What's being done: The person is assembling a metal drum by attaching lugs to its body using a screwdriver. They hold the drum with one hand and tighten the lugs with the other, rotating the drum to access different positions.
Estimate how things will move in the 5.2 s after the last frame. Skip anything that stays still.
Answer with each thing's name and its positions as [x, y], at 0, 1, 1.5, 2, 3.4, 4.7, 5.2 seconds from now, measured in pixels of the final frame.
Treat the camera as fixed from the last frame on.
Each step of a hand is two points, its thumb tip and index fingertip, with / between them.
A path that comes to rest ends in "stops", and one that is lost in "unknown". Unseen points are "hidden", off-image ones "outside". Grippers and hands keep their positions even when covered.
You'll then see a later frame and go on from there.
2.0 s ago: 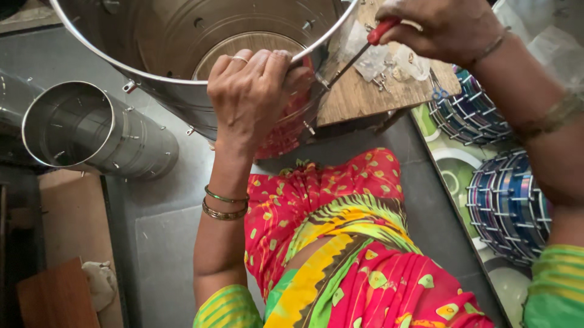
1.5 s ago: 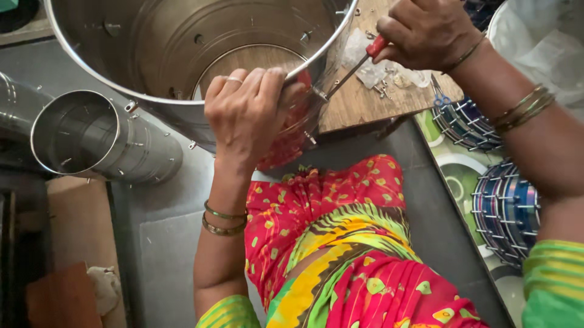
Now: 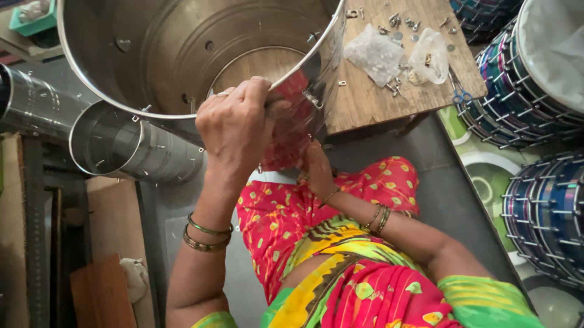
large steel drum shell: [212, 68] [202, 40] [205, 57] [192, 82] [181, 71] [188, 98] [209, 74]
red-handled screwdriver: hidden [390, 145] [374, 140] [382, 110] [281, 91] [295, 80] [424, 29]
left hand: [288, 104]/[266, 94] outside [311, 49]/[296, 36] [271, 69]/[248, 83] [280, 62]/[259, 76] [270, 65]/[247, 83] [333, 24]/[323, 31]
right hand: [314, 148]/[303, 152] [371, 159]/[366, 165] [361, 158]/[361, 162] [406, 124]/[409, 104] [305, 83]/[302, 70] [324, 69]/[313, 53] [439, 27]/[430, 11]

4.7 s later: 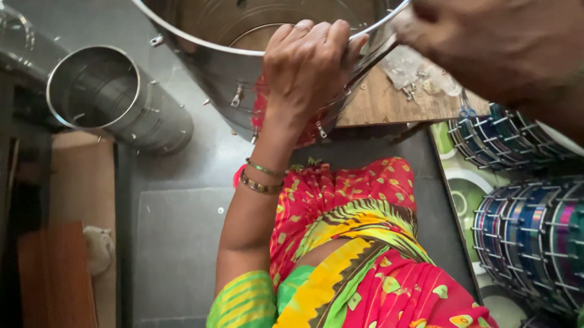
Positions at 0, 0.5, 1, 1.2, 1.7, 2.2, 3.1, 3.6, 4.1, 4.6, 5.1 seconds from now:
large steel drum shell: [269, 55] [267, 39] [266, 32] [273, 33] [258, 32] [255, 38] [251, 32] [248, 28] [252, 20] [264, 15] [273, 30]
red-handled screwdriver: [383, 52] [517, 22] [544, 30] [509, 18] [422, 28] [411, 31] [401, 29] [407, 33] [390, 71] [375, 104] [364, 129]
left hand: [366, 32]/[335, 48] [405, 8]/[392, 14] [404, 33]/[386, 22] [376, 47]/[347, 35] [364, 44]/[335, 35] [367, 45]/[338, 36] [361, 49]/[333, 43] [362, 53]/[327, 60] [359, 55]/[325, 68] [363, 58]/[327, 71] [370, 52]/[339, 48]
right hand: [422, 44]/[410, 27] [536, 20]/[526, 6] [568, 19]/[556, 9] [531, 14]/[521, 5] [461, 5]/outside [450, 19]/[448, 17] [421, 11]/[411, 10] [438, 14]/[425, 14] [402, 65]/[404, 51] [324, 137]/[316, 133] [365, 148]/[361, 147]

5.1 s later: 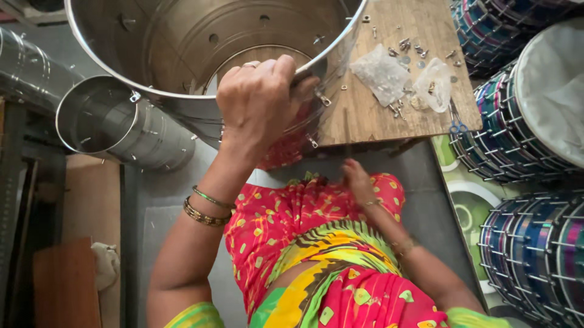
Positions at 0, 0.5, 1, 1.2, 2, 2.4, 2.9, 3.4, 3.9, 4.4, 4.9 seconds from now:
large steel drum shell: [219, 64] [204, 47] [209, 55] [213, 66] [191, 74] [185, 67] [193, 65] [188, 59] [194, 57] [200, 59] [220, 67]
red-handled screwdriver: [348, 146] [374, 161] [362, 158] [363, 155] [345, 86] [314, 84] [310, 79] [313, 82] [338, 102] [351, 123] [361, 138]
left hand: [318, 81]/[286, 78] outside [326, 36]/[319, 40] [307, 59]/[290, 62] [287, 59]/[265, 68] [286, 64]/[263, 72] [239, 99]/[207, 95] [244, 103]/[206, 103] [237, 113]/[209, 103] [237, 112]/[218, 103] [248, 109]/[225, 93]
right hand: [348, 165]/[346, 163] [371, 177]/[364, 183] [363, 175]/[359, 175] [371, 172]/[366, 171] [393, 88]/[384, 77] [341, 79]/[325, 69] [318, 74]/[318, 48] [319, 81]/[325, 53] [339, 99]/[357, 81] [295, 149]/[292, 143] [291, 155]/[287, 154]

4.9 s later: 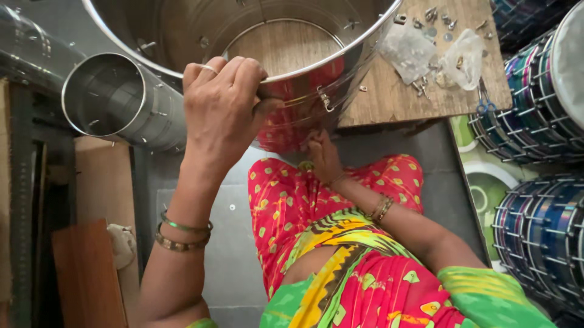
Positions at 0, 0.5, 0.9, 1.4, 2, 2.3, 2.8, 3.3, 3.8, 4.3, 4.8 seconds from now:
large steel drum shell: [251, 53] [234, 52] [240, 45] [264, 65] [238, 66] [236, 70] [233, 70] [235, 61] [253, 37] [260, 40] [265, 49]
red-handled screwdriver: [390, 125] [395, 136] [398, 140] [426, 100] [368, 61] [350, 62] [335, 50] [334, 57] [290, 113] [267, 143] [277, 90]
left hand: [280, 100]/[257, 84] [381, 45]/[360, 23] outside [293, 41]/[255, 45] [234, 41]/[212, 43] [240, 42]/[221, 45] [241, 44]/[223, 47] [243, 58]/[212, 57] [260, 88]/[234, 71] [272, 83]/[241, 62] [249, 79]/[260, 32]
right hand: [314, 143]/[310, 142] [380, 159]/[376, 164] [384, 160]/[381, 158] [441, 128]/[444, 118] [412, 49]/[407, 45] [380, 48]/[380, 40] [342, 38]/[364, 42] [353, 57]/[358, 31] [345, 126]/[347, 126] [269, 146]/[259, 150] [272, 74]/[241, 84]

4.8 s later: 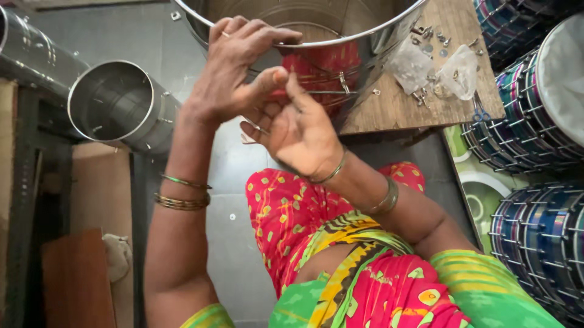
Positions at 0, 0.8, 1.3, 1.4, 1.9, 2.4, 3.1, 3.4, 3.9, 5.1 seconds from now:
large steel drum shell: [301, 53] [284, 53] [286, 50] [286, 51] [295, 45] [293, 42] [282, 49] [286, 53] [295, 52] [275, 64]
red-handled screwdriver: [301, 92] [326, 58] [348, 27] [360, 29] [405, 49] [375, 90] hidden hidden hidden [416, 115]
left hand: [290, 80]/[293, 37] [241, 33]/[258, 0] [291, 51]/[269, 39] [293, 56]/[269, 49] [292, 65]/[266, 56] [299, 66]/[265, 60] [298, 67]/[263, 67] [296, 68]/[262, 67] [312, 60]/[273, 59] [266, 43]/[235, 39]
right hand: [297, 77]/[267, 86] [269, 70]/[254, 30] [343, 34]/[339, 2] [358, 30]/outside [431, 38]/[459, 12] [400, 86]/[400, 81] [331, 127]/[320, 132] [316, 131]/[310, 134] [369, 169]/[370, 163] [441, 133]/[446, 121]

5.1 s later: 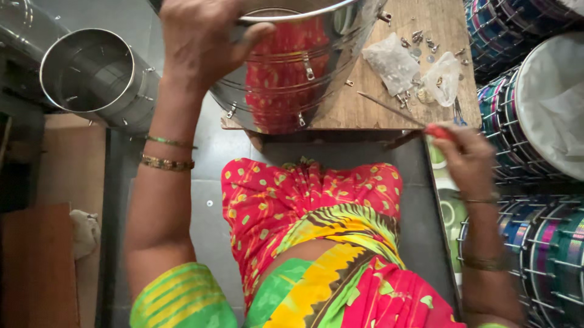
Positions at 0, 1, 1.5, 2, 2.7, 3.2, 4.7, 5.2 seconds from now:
large steel drum shell: [278, 50] [243, 54] [243, 55] [247, 48] [258, 34] [266, 36] [274, 31] [271, 29]
red-handled screwdriver: [411, 119] [365, 50] [341, 52] [327, 48] [361, 80] hidden [307, 82] hidden
left hand: [271, 27]/[239, 19] [255, 29]/[230, 18] [254, 27]/[232, 17] [252, 27]/[226, 22] [262, 43]/[228, 35] [277, 43]/[244, 33] [250, 61]/[266, 16] [243, 49]/outside
right hand: [433, 139]/[439, 128] [403, 28]/[385, 43] [352, 29]/[354, 41] [346, 41]/[338, 21] [382, 77]/[388, 68] [299, 122]/[293, 124] [271, 103]/[272, 96] [244, 68]/[229, 38]

